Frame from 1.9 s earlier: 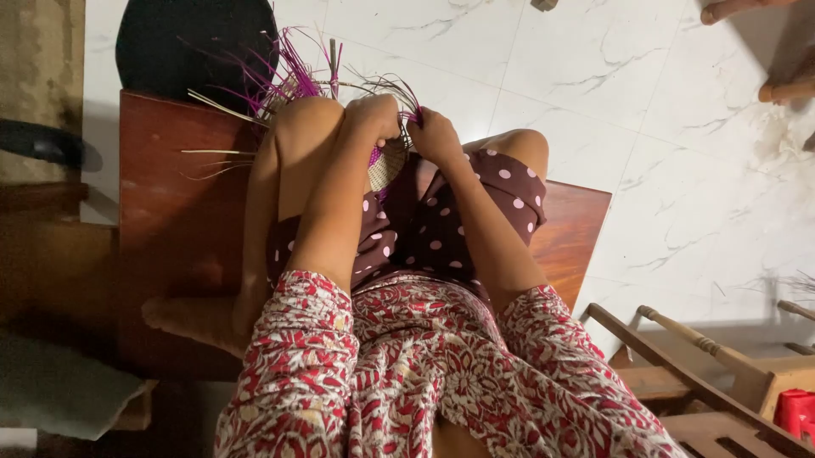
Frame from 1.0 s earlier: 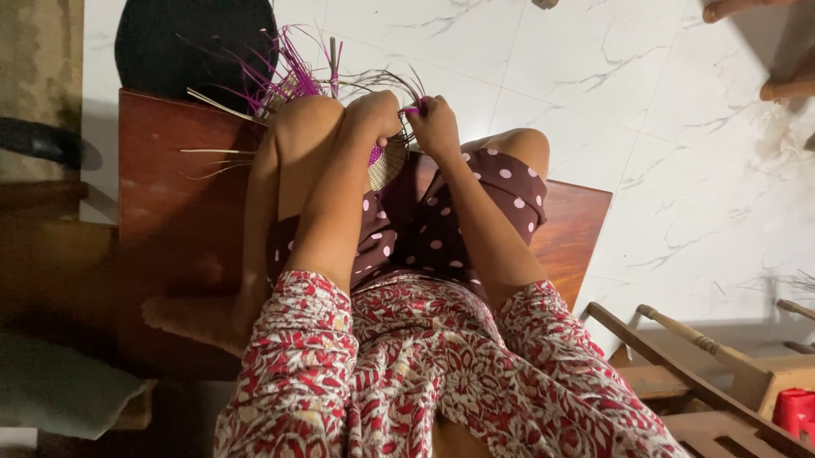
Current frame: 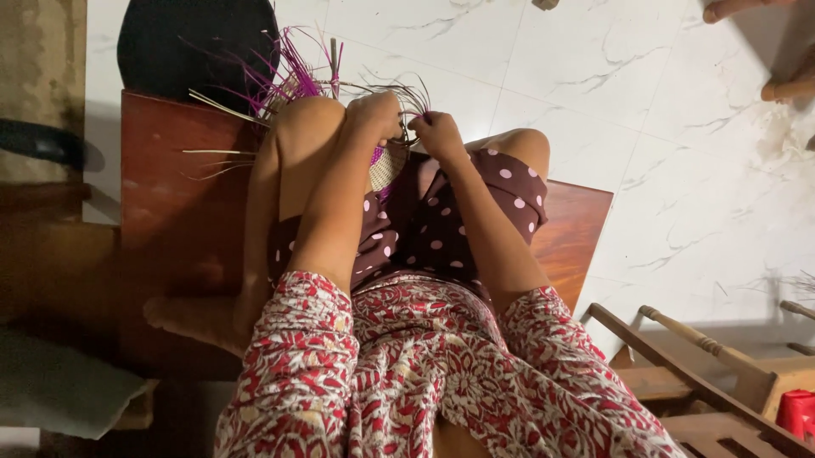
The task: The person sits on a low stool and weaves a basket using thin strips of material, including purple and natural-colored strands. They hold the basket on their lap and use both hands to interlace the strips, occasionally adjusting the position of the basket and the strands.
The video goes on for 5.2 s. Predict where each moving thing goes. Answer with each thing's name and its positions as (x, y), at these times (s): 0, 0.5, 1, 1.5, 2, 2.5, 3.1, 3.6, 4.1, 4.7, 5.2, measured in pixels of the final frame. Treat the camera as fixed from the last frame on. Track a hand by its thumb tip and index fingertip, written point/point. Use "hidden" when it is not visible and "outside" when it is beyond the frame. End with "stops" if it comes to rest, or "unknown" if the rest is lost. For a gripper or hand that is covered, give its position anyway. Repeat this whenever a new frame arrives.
left hand: (398, 133)/(391, 125) (394, 124)/(388, 132) (403, 128)/(385, 128) (399, 125)/(394, 130) (407, 129)/(398, 128) (396, 63)/(398, 63) (402, 76)/(405, 42) (417, 100)/(421, 102) (408, 107)/(420, 109) (409, 88)/(415, 94) (407, 107)/(434, 93)
right hand: (407, 121)/(411, 129) (406, 123)/(413, 123) (421, 102)/(434, 85) (407, 140)/(416, 146) (407, 148)/(415, 151) (422, 189)/(418, 188) (423, 187)/(415, 190) (401, 137)/(405, 143) (403, 138)/(404, 149) (420, 121)/(413, 121) (409, 123)/(410, 127)

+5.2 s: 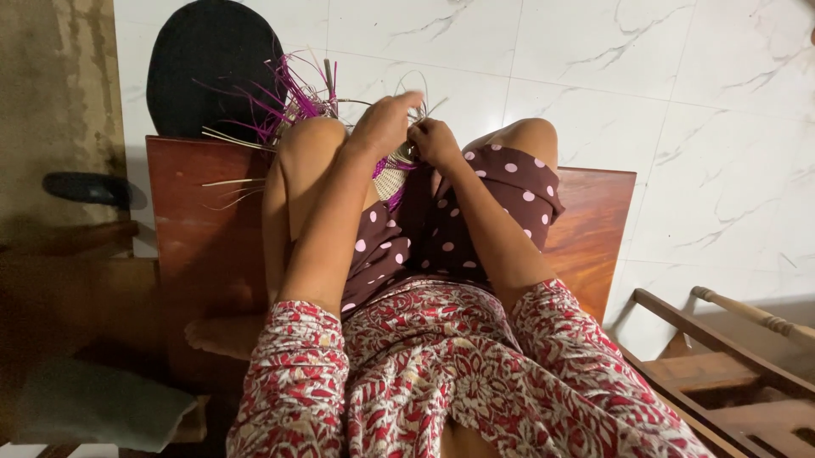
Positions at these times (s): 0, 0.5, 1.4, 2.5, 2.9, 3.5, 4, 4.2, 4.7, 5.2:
left hand: (401, 116)/(425, 99) (399, 125)/(398, 127) (398, 136)/(392, 135) (405, 134)/(393, 129) (425, 114)/(425, 119) (421, 118)/(415, 125) (412, 128)/(399, 132) (427, 108)/(426, 111) (408, 125)/(398, 125) (423, 102)/(430, 101)

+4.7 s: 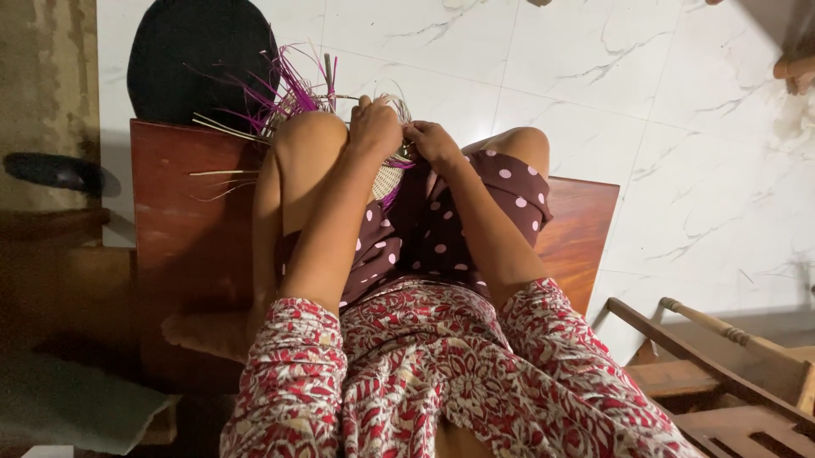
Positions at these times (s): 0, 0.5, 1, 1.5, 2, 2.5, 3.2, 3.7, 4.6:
left hand: (403, 126)/(392, 125) (422, 103)/(428, 103) (396, 131)/(388, 129) (416, 91)/(425, 87) (412, 124)/(407, 128) (413, 100)/(413, 106) (388, 137)/(380, 135) (370, 165)/(361, 159) (363, 119)/(363, 121)
right hand: (403, 127)/(400, 136) (404, 128)/(404, 131) (404, 130)/(401, 138) (403, 123)/(401, 133) (391, 139)/(394, 133) (389, 139)/(392, 131) (392, 141)/(394, 129) (402, 131)/(401, 122) (381, 140)/(372, 132)

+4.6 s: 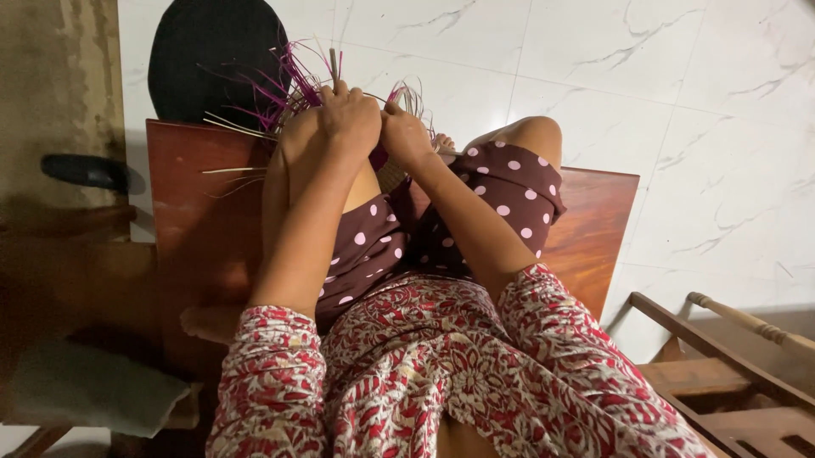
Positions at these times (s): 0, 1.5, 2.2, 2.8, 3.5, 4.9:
left hand: (368, 110)/(368, 112) (371, 123)/(370, 132) (373, 123)/(371, 129) (372, 123)/(371, 129) (365, 129)/(366, 127) (262, 174)/(255, 171)
right hand: (388, 132)/(379, 123) (414, 108)/(409, 112) (406, 127)/(407, 124) (406, 123)/(404, 126) (394, 142)/(381, 139) (376, 172)/(381, 163)

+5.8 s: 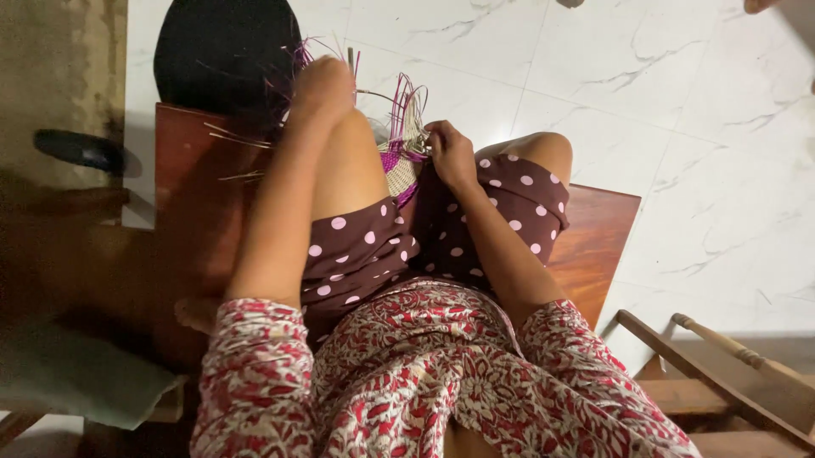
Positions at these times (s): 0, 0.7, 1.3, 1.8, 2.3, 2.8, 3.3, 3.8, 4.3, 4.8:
left hand: (333, 93)/(341, 90) (382, 133)/(375, 132) (385, 113)/(381, 115) (378, 112)/(377, 107) (395, 124)/(390, 118) (388, 125)/(385, 126) (390, 128)/(388, 124) (389, 124)/(387, 123) (400, 124)/(396, 122) (386, 126)/(385, 116)
right hand: (434, 133)/(426, 130) (431, 133)/(422, 128) (403, 121)/(403, 114) (385, 132)/(390, 129) (400, 139)/(397, 145) (396, 150)/(405, 142) (398, 140)/(404, 142) (403, 120)/(410, 121) (413, 119)/(412, 125) (396, 121)/(401, 123)

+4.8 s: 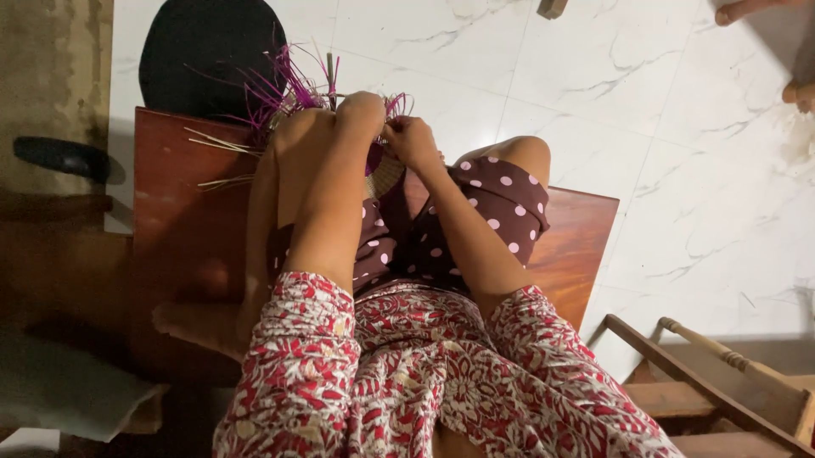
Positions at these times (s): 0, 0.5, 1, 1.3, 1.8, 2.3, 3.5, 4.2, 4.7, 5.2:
left hand: (369, 131)/(369, 121) (371, 128)/(371, 125) (372, 129)/(371, 123) (373, 131)/(373, 122) (377, 129)/(374, 124) (378, 123)/(376, 119) (378, 123)/(375, 123) (376, 127)/(378, 124) (360, 145)/(354, 135) (359, 150)/(350, 132)
right hand: (378, 126)/(384, 128) (382, 140)/(390, 146) (385, 143)/(394, 149) (385, 114)/(387, 126) (380, 147)/(386, 143) (390, 121)/(393, 128) (388, 142)/(397, 150) (401, 132)/(405, 125) (404, 130)/(410, 140) (404, 130)/(410, 137)

